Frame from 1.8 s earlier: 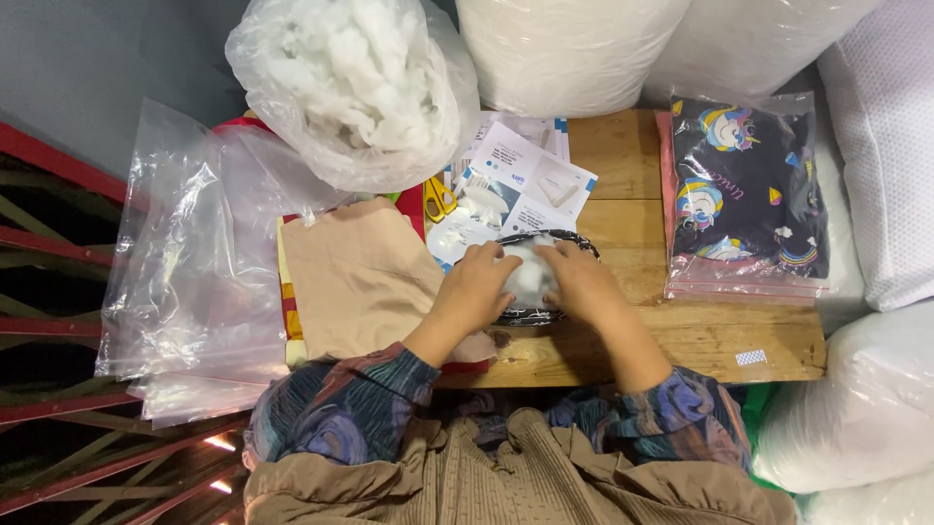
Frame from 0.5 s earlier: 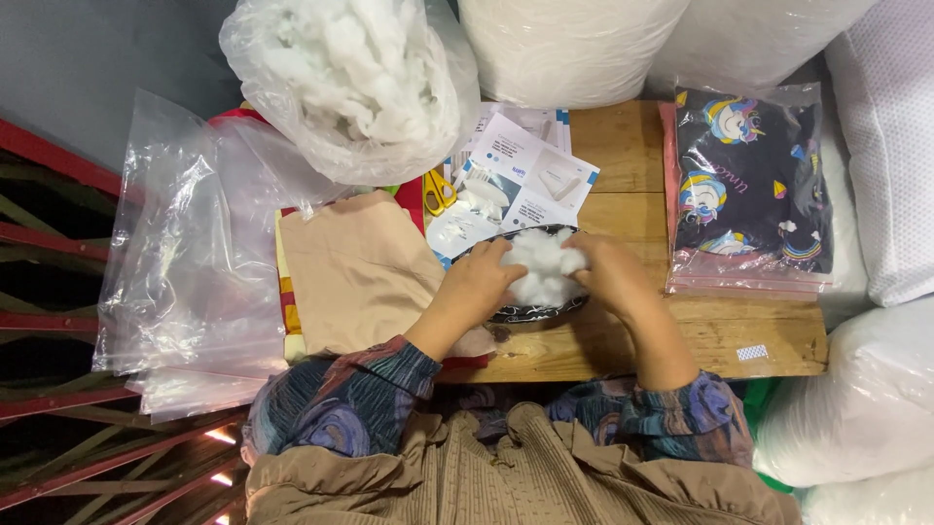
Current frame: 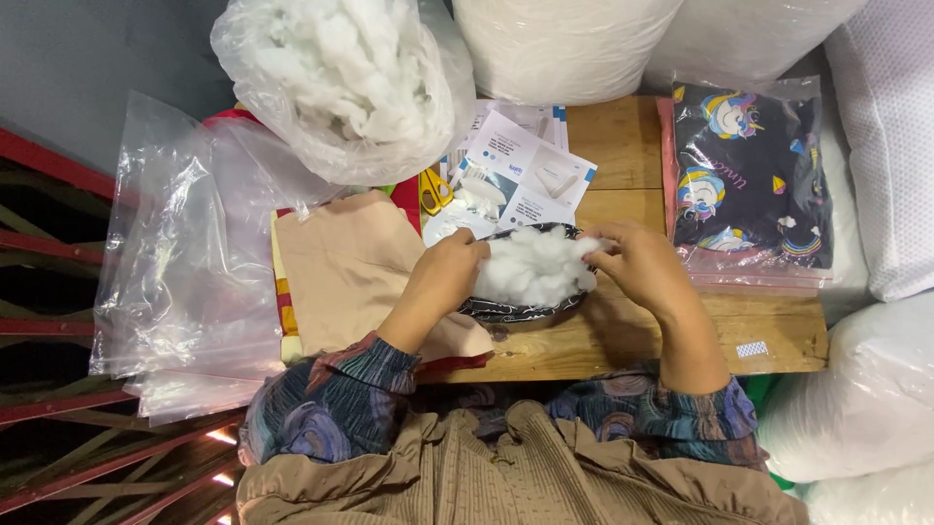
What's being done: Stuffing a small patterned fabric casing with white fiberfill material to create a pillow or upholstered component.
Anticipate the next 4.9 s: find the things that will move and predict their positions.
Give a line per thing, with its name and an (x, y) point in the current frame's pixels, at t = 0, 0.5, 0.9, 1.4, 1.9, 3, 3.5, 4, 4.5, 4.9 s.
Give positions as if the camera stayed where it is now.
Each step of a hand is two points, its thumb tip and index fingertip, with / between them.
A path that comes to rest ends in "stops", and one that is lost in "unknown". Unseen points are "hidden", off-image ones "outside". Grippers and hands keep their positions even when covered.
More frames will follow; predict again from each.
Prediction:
white fiberfill clump: (534, 267) (525, 269) (521, 270) (535, 267) (530, 273) (537, 268) (515, 271) (528, 269) (521, 270) (520, 275)
left hand: (470, 268)/(487, 253) (488, 280)/(503, 273) (484, 285)/(497, 259) (507, 289)/(508, 261) (487, 278)/(499, 262) (513, 285)/(518, 252) (489, 292)/(489, 252) (492, 272)/(498, 241) (509, 295)/(506, 237) (484, 272)/(499, 250)
right hand: (589, 263)/(588, 244) (543, 281)/(539, 260) (553, 265)/(549, 259) (571, 267)/(569, 234) (567, 274)/(554, 247) (572, 263)/(559, 232) (523, 295)/(508, 257) (559, 271)/(558, 251) (554, 264)/(544, 235) (552, 278)/(532, 233)

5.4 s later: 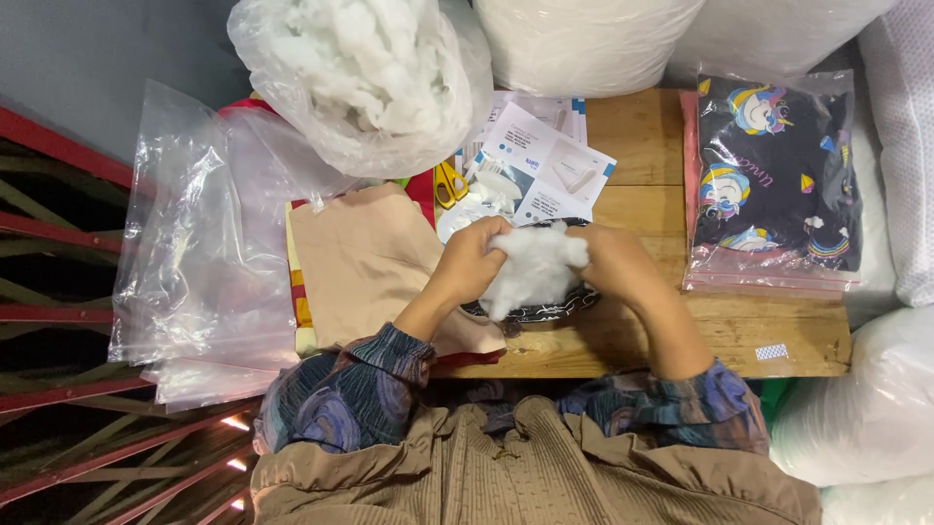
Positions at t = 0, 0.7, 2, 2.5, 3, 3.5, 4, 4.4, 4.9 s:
left hand: (496, 252)/(513, 239) (496, 281)/(518, 249) (498, 272)/(513, 252) (511, 270)/(517, 255) (497, 266)/(497, 243) (515, 308)/(510, 257) (502, 268)/(506, 276) (503, 271)/(506, 274) (507, 268)/(511, 270)
right hand: (577, 266)/(565, 244) (552, 295)/(537, 252) (567, 271)/(552, 261) (561, 277)/(553, 245) (572, 277)/(569, 229) (544, 304)/(534, 247) (555, 281)/(545, 272) (552, 292)/(546, 267) (553, 297)/(548, 268)

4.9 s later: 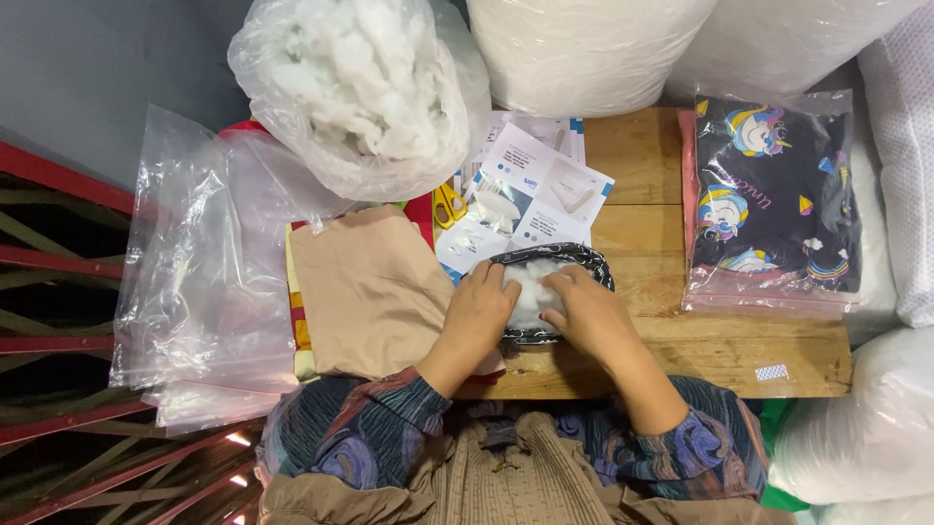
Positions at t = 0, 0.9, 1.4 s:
right hand: (550, 317)/(544, 288) (558, 284)/(560, 269) (559, 307)/(550, 278)

